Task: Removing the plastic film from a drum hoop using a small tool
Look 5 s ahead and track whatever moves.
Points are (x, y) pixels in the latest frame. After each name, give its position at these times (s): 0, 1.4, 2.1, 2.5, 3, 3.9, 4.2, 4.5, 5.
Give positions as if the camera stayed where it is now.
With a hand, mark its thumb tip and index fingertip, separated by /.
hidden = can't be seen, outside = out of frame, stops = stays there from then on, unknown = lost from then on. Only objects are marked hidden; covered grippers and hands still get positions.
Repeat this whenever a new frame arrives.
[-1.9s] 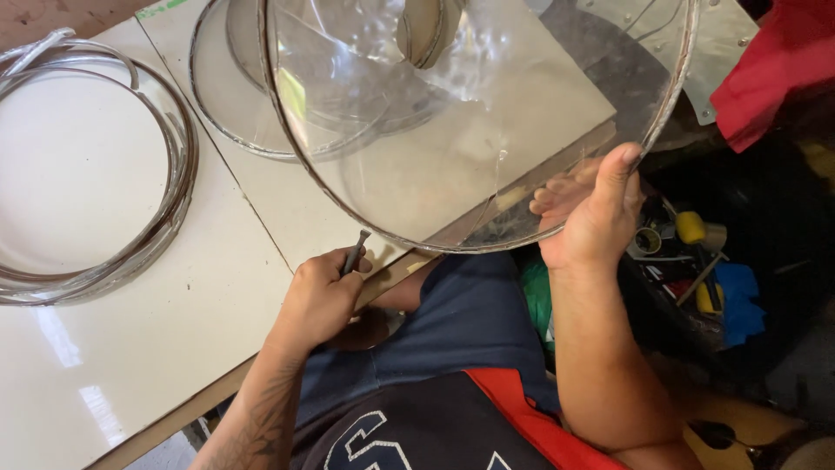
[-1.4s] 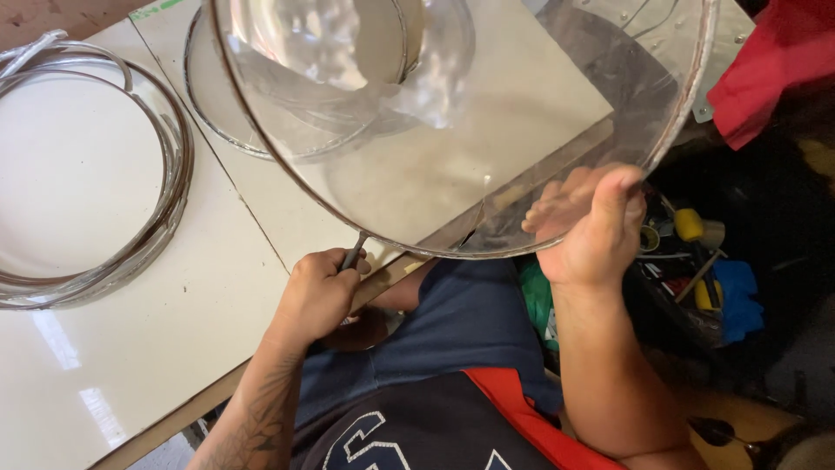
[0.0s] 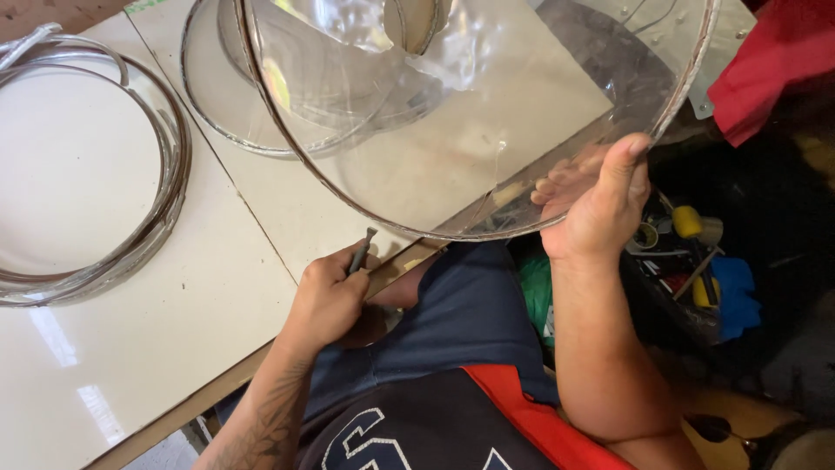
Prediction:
torn clear drum head with metal hoop: (478, 85) (474, 86) (467, 84) (467, 90) (476, 85) (461, 87) (460, 87) (463, 89) (443, 83)
small dark end-cutting pliers: (360, 253) (364, 248) (368, 248) (369, 249) (369, 250) (370, 252) (372, 247) (373, 248) (343, 244)
left hand: (358, 279)/(373, 261) (363, 273)/(381, 261) (368, 272)/(383, 270) (368, 270)/(381, 273) (370, 274)/(387, 261) (372, 276)/(388, 261) (377, 267)/(394, 262) (373, 272)/(391, 270) (346, 266)/(355, 269)
right hand: (644, 136)/(600, 164) (641, 136)/(596, 171) (625, 166)/(591, 195) (625, 195)/(583, 213) (635, 141)/(585, 174) (619, 157)/(573, 190) (606, 182)/(561, 212) (606, 186)/(563, 217) (596, 126)/(560, 138)

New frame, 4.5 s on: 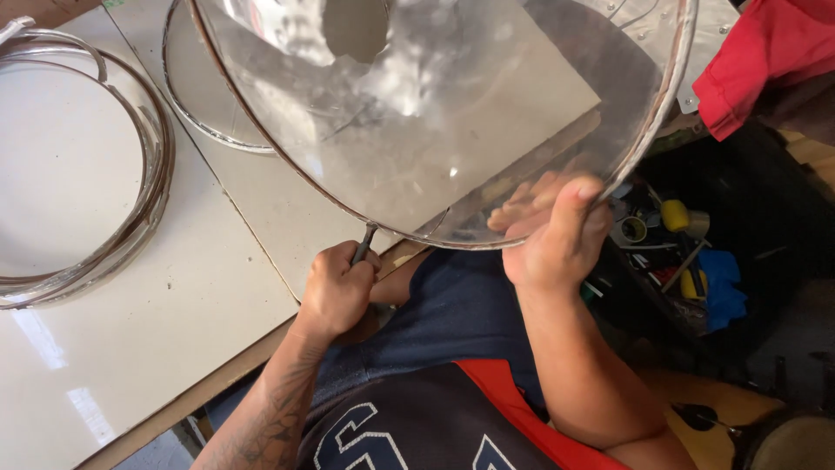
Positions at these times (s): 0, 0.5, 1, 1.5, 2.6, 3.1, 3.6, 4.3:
torn clear drum head with metal hoop: (449, 85) (429, 79) (449, 78) (439, 76) (449, 81) (447, 84) (441, 85) (438, 87)
small dark end-cutting pliers: (363, 247) (332, 243) (336, 247) (338, 243) (341, 247) (348, 253) stops
left hand: (363, 270)/(381, 268) (335, 265)/(344, 268) (333, 276)/(351, 256) (342, 266)/(359, 256) (350, 272)/(366, 259) (346, 280)/(364, 253) (345, 280)/(360, 263) (348, 279)/(360, 275)
right hand: (591, 181)/(550, 213) (582, 122)/(547, 134) (605, 117)/(562, 145) (599, 137)/(552, 163) (606, 124)/(559, 152) (605, 128)/(558, 155) (596, 141)/(549, 171) (591, 153)/(541, 184)

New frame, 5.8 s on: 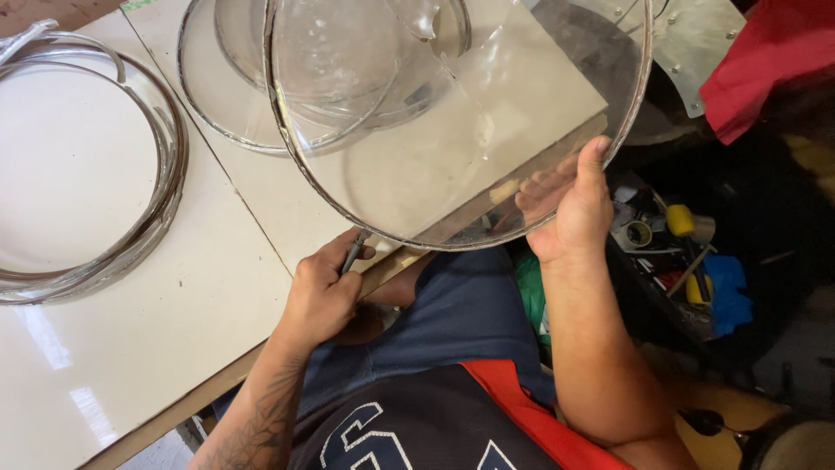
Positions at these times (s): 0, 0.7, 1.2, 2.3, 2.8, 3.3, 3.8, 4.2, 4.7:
left hand: (350, 280)/(364, 229) (351, 262)/(370, 249) (357, 260)/(369, 257) (352, 258)/(363, 263) (360, 262)/(363, 270) stops
right hand: (609, 140)/(562, 170) (612, 154)/(563, 191) (611, 175)/(566, 207) (597, 165)/(552, 202) (601, 149)/(554, 180) (607, 160)/(561, 192) (598, 184)/(556, 211) (600, 182)/(564, 211) (614, 151)/(566, 186)

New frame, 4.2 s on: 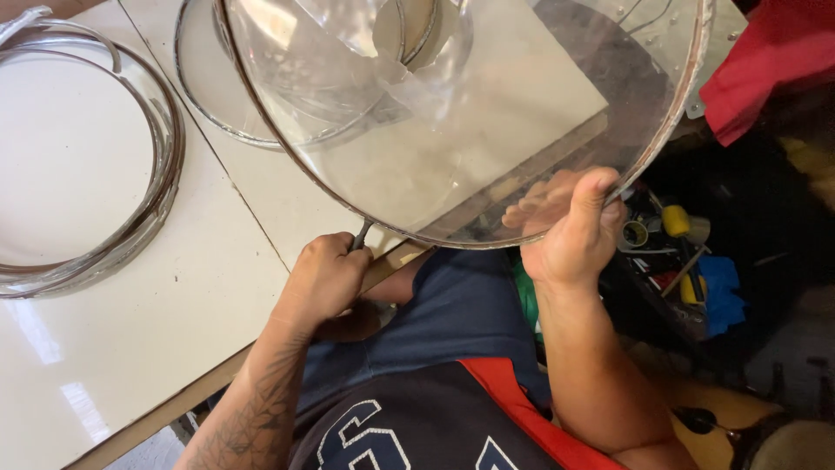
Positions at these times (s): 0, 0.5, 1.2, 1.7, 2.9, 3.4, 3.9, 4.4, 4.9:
torn clear drum head with metal hoop: (467, 85) (464, 83) (439, 82) (409, 86) (375, 104) (362, 121) (364, 121) (371, 115) (402, 67)
small dark end-cutting pliers: (359, 239) (359, 239) (356, 244) (270, 239) (293, 246) (294, 244) (296, 242) (272, 249) (283, 267)
left hand: (360, 255)/(359, 269) (355, 257)/(360, 270) (357, 263)/(358, 272) (280, 257)/(279, 242) (295, 264)/(296, 259) (297, 267)/(298, 258) (297, 266)/(296, 254) (283, 261)/(286, 250) (288, 287)/(303, 272)
right hand: (604, 180)/(567, 208) (619, 148)/(570, 183) (581, 125)/(538, 160) (497, 119)/(493, 135) (481, 112)/(487, 109) (489, 111)/(494, 110) (485, 112)/(489, 111) (487, 85)/(483, 95) (557, 46)/(547, 60)

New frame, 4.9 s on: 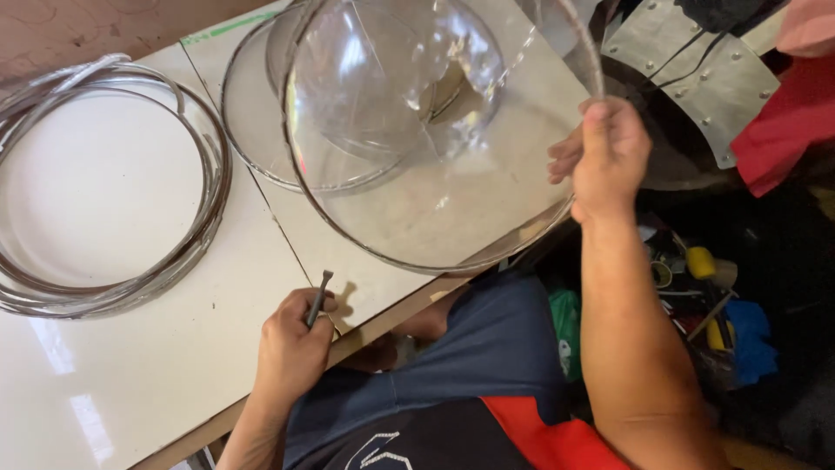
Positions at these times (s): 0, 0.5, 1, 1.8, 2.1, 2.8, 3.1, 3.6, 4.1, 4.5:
torn clear drum head with metal hoop: (444, 117) (468, 125) (473, 135) (476, 140) (477, 144) (460, 175) (452, 197) (444, 218) (445, 173) (453, 132)
small dark end-cutting pliers: (317, 300) (338, 277) (340, 284) (339, 288) (337, 289) (284, 255) (290, 250) (300, 245) (329, 258) (323, 253)
left hand: (321, 321)/(335, 306) (337, 302)/(353, 283) (339, 305)/(355, 290) (335, 311)/(351, 297) (330, 313)/(349, 288) (306, 269)/(310, 267) (323, 267)/(311, 275) (329, 254)/(315, 263) (360, 264)/(345, 273) (357, 260)/(344, 271)
right hand: (595, 106)/(582, 116) (657, 101)/(631, 113) (653, 111)/(627, 125) (651, 125)/(625, 139) (651, 127)/(626, 140) (624, 143)/(606, 152) (598, 156)/(578, 169) (559, 229)/(554, 227) (558, 209)/(532, 211) (608, 188)/(567, 186)

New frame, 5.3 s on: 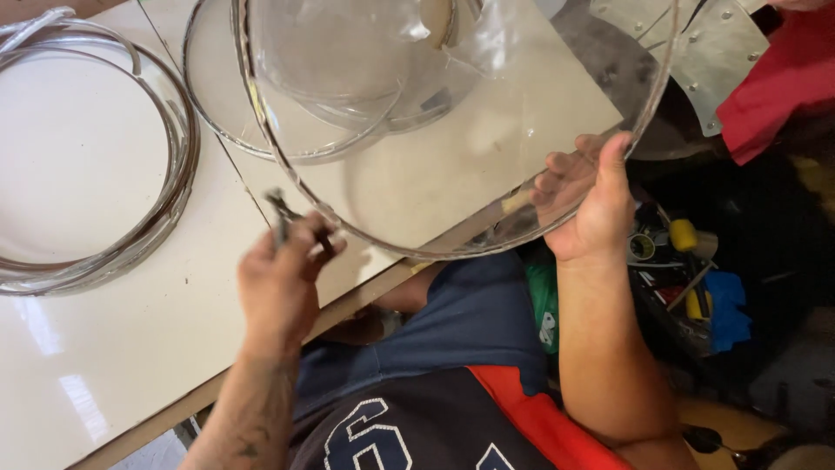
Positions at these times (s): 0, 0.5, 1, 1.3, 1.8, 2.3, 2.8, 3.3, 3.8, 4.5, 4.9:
torn clear drum head with metal hoop: (457, 94) (420, 127) (482, 101) (481, 101) (471, 102) (481, 104) (471, 101) (474, 103) (477, 106) (466, 105) (463, 106)
small dark end-cutting pliers: (283, 218) (254, 196) (350, 267) (375, 275) (378, 279) (372, 267) (369, 266) (364, 268) (361, 267) stops
left hand: (312, 236)/(322, 224) (290, 213)/(282, 223) (352, 292)/(368, 269) (371, 306)/(390, 277) (380, 308)/(391, 297) (370, 296)/(379, 296) (365, 294)/(376, 295) (363, 297)/(373, 286) (359, 295)/(367, 290) stops
right hand: (630, 140)/(582, 144) (586, 157)/(550, 167) (645, 145)/(601, 149) (643, 148)/(597, 154) (626, 159)/(581, 166) (621, 181)/(573, 187) (615, 168)/(571, 174) (618, 163)/(574, 173) (624, 168)/(579, 178) (621, 165)/(577, 173) (609, 165)/(564, 174)

